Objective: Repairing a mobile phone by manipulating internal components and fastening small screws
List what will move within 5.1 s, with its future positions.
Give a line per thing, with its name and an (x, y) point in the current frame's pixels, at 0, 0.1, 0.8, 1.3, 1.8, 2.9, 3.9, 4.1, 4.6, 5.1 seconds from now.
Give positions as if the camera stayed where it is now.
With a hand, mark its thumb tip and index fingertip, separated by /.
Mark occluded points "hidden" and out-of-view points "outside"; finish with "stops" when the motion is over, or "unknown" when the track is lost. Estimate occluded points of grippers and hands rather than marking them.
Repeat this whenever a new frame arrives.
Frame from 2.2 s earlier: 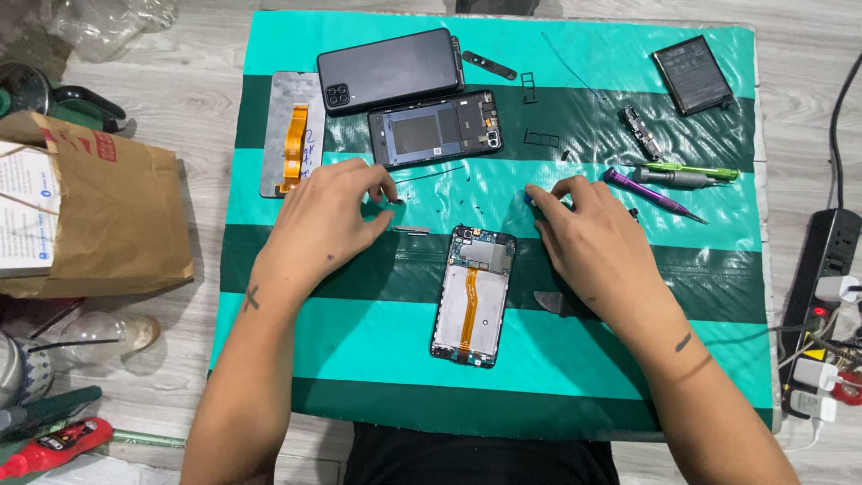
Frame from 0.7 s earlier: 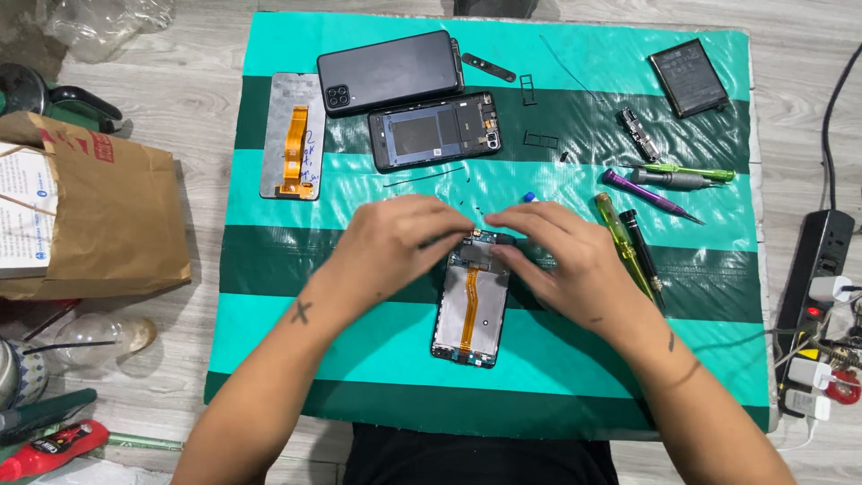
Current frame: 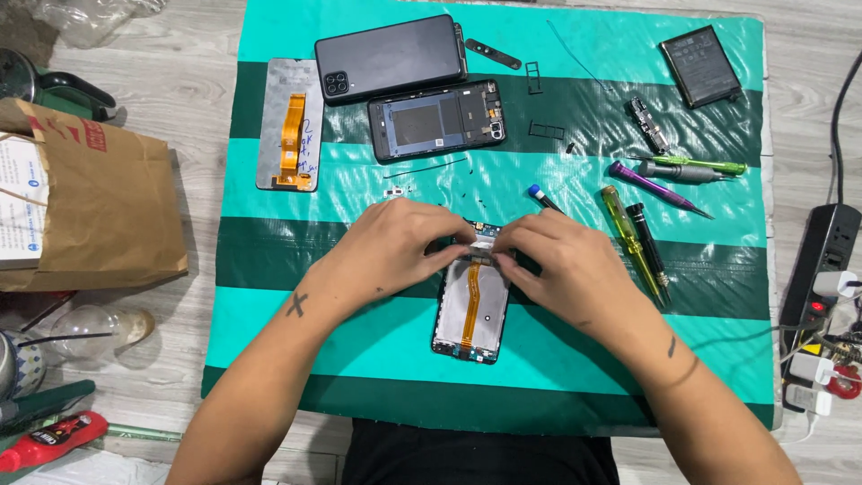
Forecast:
black screwdriver with blue cap: (559, 214) (559, 214) (559, 214) (559, 214) (559, 214) (559, 214) (561, 214) (516, 246) (489, 265) (484, 261)
thin silver metal bracket: (481, 251) (478, 252) (465, 255) (468, 257) (470, 258) (416, 226) hidden hidden hidden hidden
left hand: (460, 250)/(468, 244) (457, 255)/(468, 246) (438, 255)/(443, 257) (445, 259)/(445, 257) (444, 258)/(446, 258) (379, 187)/(384, 187) (413, 204)/(410, 206) (424, 224)/(415, 225) (419, 218)/(419, 223) (423, 215)/(429, 220)
right hand: (502, 255)/(502, 252) (497, 257)/(501, 256) (485, 268)/(485, 266) (492, 270)/(489, 265) (492, 274)/(493, 267) (561, 219)/(564, 195) (561, 226)/(555, 207) (517, 261)/(508, 240) (488, 274)/(480, 260) (480, 268)/(477, 255)

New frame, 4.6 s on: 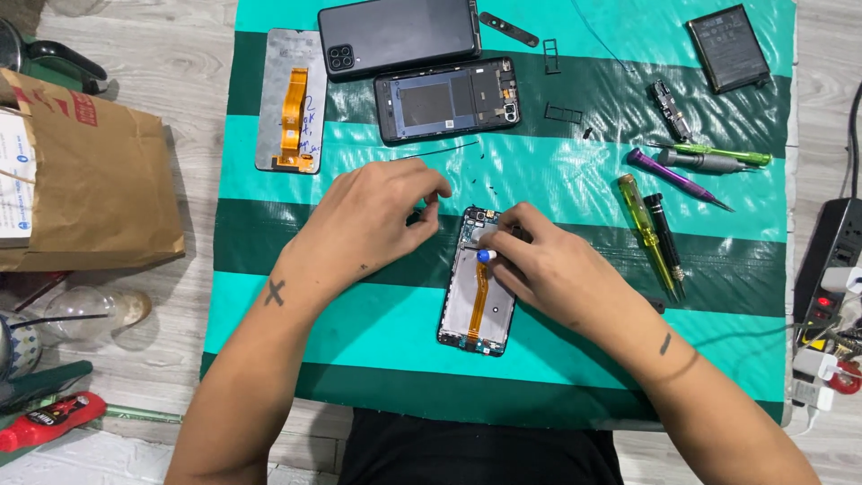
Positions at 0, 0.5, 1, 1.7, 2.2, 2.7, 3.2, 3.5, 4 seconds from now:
black screwdriver with blue cap: (500, 256) (495, 251) (492, 247) (492, 249) (653, 239) (606, 269) (583, 275) (587, 245) (559, 234)
left hand: (428, 205)/(428, 210) (432, 202)/(438, 208) (437, 205)/(440, 210) (444, 204)/(454, 209) (499, 214)/(508, 223) (502, 232)/(511, 233) (504, 219)/(510, 224) (509, 229)/(515, 222) (455, 207)/(467, 193)
right hand: (498, 265)/(490, 250) (490, 258)/(487, 245) (490, 258)/(487, 243) (487, 258)/(487, 242) (615, 228)/(618, 228) (590, 265)/(586, 260) (539, 266)/(567, 257) (557, 246)/(578, 233) (537, 236)/(543, 229)

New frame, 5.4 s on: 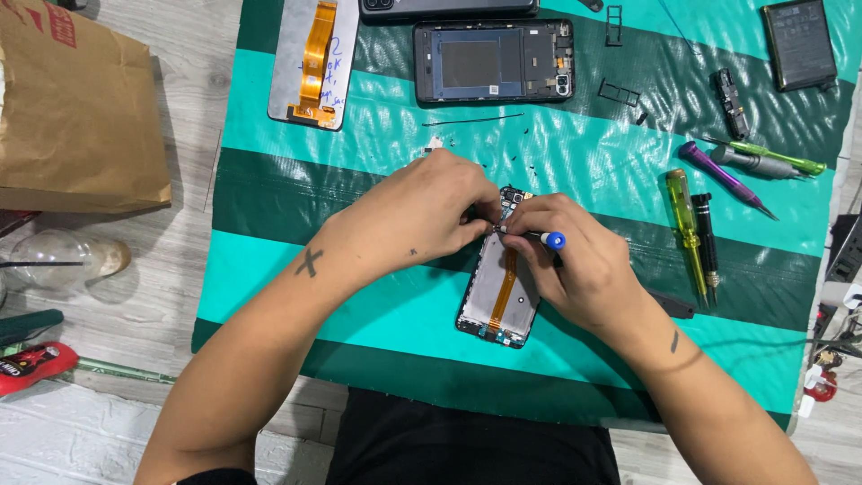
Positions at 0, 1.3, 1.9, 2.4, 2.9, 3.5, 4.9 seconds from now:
black screwdriver with blue cap: (533, 237) (516, 228) hidden hidden hidden (526, 221) (603, 207)
left hand: (485, 226)/(490, 224) (524, 243)/(570, 130) (524, 248)/(550, 180) (524, 240)/(548, 182) (528, 234)/(522, 228) (531, 242)/(529, 233) (533, 243)/(525, 237)
right hand: (509, 228)/(518, 231) (518, 222)/(515, 201) (504, 236)/(512, 200) (514, 233)/(510, 209) (523, 232)/(517, 208) (542, 221)/(533, 201) (611, 189)/(598, 161)

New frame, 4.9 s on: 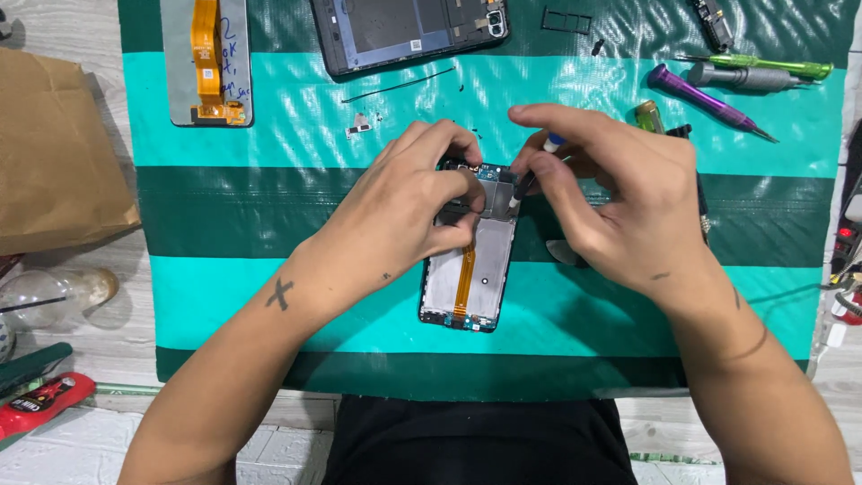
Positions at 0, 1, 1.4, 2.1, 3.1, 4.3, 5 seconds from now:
black screwdriver with blue cap: (531, 172) (520, 185) (519, 185) (536, 182) (525, 184) (455, 206) (431, 207)
left hand: (478, 219)/(466, 215) (484, 208)/(477, 202) (483, 215)/(475, 202) (475, 219)/(454, 205) (470, 215)/(465, 193) (404, 216)/(395, 220) (424, 222)/(462, 109)
right hand: (536, 149)/(516, 118) (515, 167)/(506, 149) (515, 169)/(506, 147) (533, 162)/(513, 133) (533, 190)/(505, 164) (433, 209)/(445, 190) (440, 210)/(414, 186)

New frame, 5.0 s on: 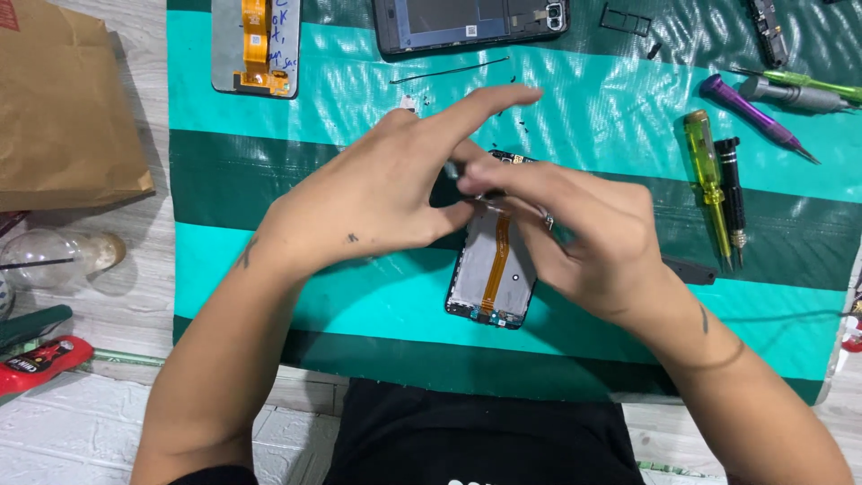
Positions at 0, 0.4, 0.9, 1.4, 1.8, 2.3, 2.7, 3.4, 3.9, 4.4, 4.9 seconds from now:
opened phone chassis with orange flex cable: (502, 240) (502, 240) (502, 240) (502, 240) (502, 240) (502, 240) (502, 240) (502, 240) (502, 240) (505, 244) (541, 250)
black screwdriver with blue cap: (493, 195) (504, 186) (541, 178) (584, 169) (573, 184) (563, 199) (556, 208) (664, 171) (638, 195) (586, 197) (698, 222)
thin silver metal bracket: hidden hidden hidden hidden (514, 208) (498, 204) (503, 203) (579, 143) (546, 186) (561, 207) (586, 244)
left hand: (476, 211)/(535, 97) (501, 210)/(560, 69) (470, 200)/(455, 197) (472, 203)/(459, 200) (474, 193)/(471, 190) (467, 192)/(463, 195) (478, 197)/(482, 203) (460, 148)/(449, 138) (545, 194)/(545, 189) (490, 193)/(483, 200) (569, 254)/(551, 239)
right hand: (499, 199)/(482, 172) (499, 182)/(497, 144) (499, 193)/(482, 169) (587, 172)/(562, 132) (520, 217)/(533, 196) (527, 208)/(536, 208) (530, 204)/(524, 198) (594, 144)/(594, 147) (548, 189)/(565, 180) (531, 231)/(570, 167) (601, 211)/(598, 131)

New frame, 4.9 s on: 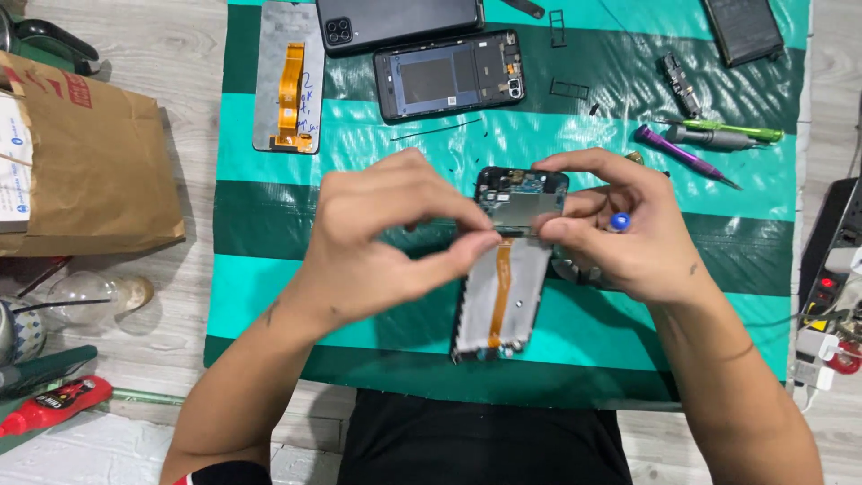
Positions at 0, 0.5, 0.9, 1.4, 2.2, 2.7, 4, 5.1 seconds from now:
opened phone chassis with orange flex cable: (509, 263) (507, 256) (505, 243) (504, 235) (509, 249) (524, 242) (524, 244) (499, 260)
black screwdriver with blue cap: (613, 229) (619, 235) (613, 237) (609, 241) (591, 246) (601, 244) (602, 240) (566, 223)
left hand: (499, 239)/(488, 230) (512, 253)/(503, 253) (507, 234)/(490, 231) (502, 225)/(466, 201) (510, 234)/(505, 199) (494, 220)/(516, 204) (499, 227)/(515, 182) (486, 224)/(501, 188)
right hand: (543, 225)/(537, 168) (546, 222)/(547, 171) (542, 220)/(543, 171) (538, 228)/(545, 171) (528, 236)/(535, 179) (534, 239)/(545, 188) (540, 232)/(547, 202) (514, 227)/(513, 181)

